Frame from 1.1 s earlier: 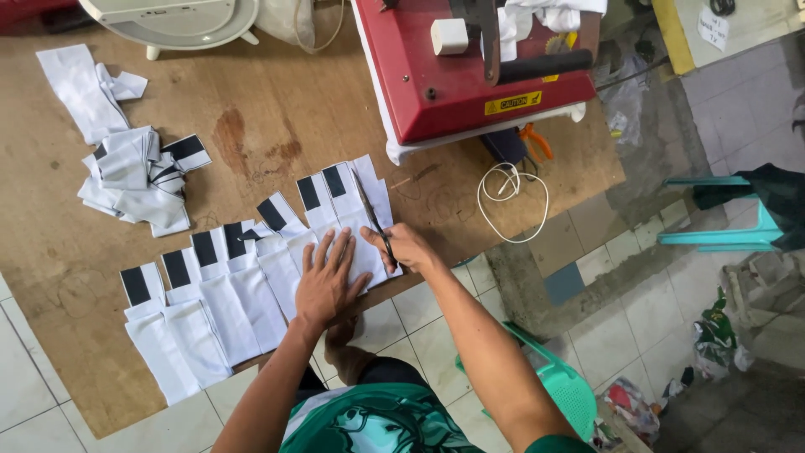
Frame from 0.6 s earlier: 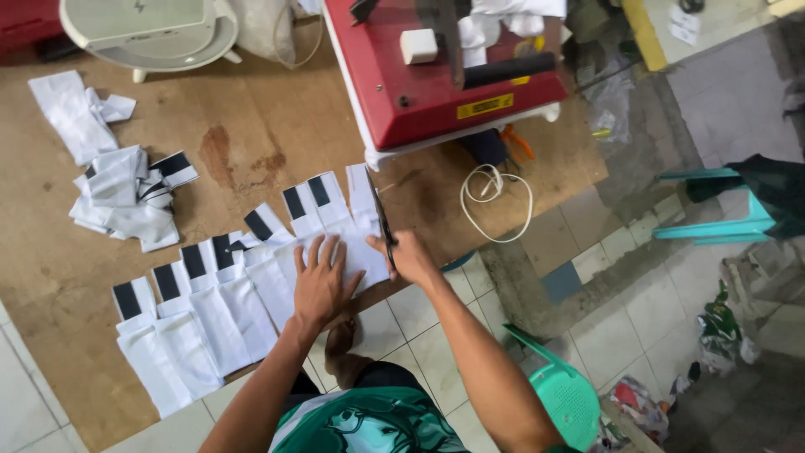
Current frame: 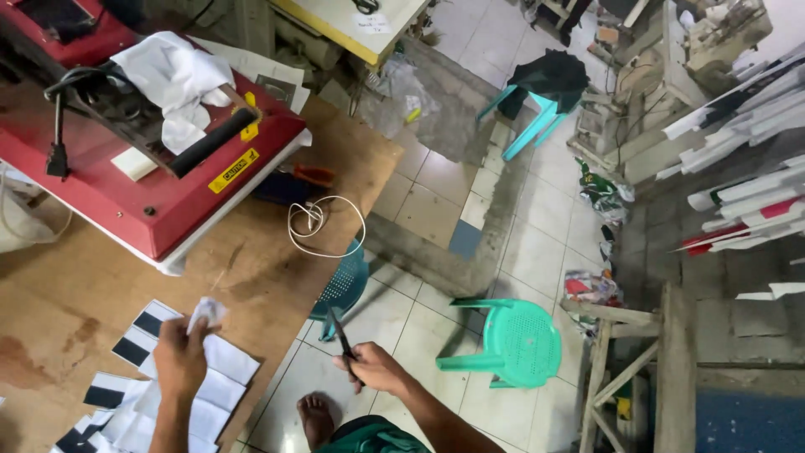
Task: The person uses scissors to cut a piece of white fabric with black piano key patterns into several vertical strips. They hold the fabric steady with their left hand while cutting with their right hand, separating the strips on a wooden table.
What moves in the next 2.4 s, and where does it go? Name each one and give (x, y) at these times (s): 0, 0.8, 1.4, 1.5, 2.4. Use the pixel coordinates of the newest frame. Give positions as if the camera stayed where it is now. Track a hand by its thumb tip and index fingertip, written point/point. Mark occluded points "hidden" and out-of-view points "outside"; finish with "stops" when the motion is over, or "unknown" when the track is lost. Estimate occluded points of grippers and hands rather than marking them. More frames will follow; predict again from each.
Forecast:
black-handled scissors: (345, 346) (272, 286) (258, 287) (268, 286) (270, 271)
plain white fabric offcut: (206, 313) outside outside outside outside
left hand: (200, 321)/(192, 326) outside outside outside (26, 422)/(6, 432)
right hand: (335, 359)/(342, 369) (270, 307)/(284, 313) (266, 317)/(278, 298) (276, 315)/(288, 297) (268, 298)/(288, 296)

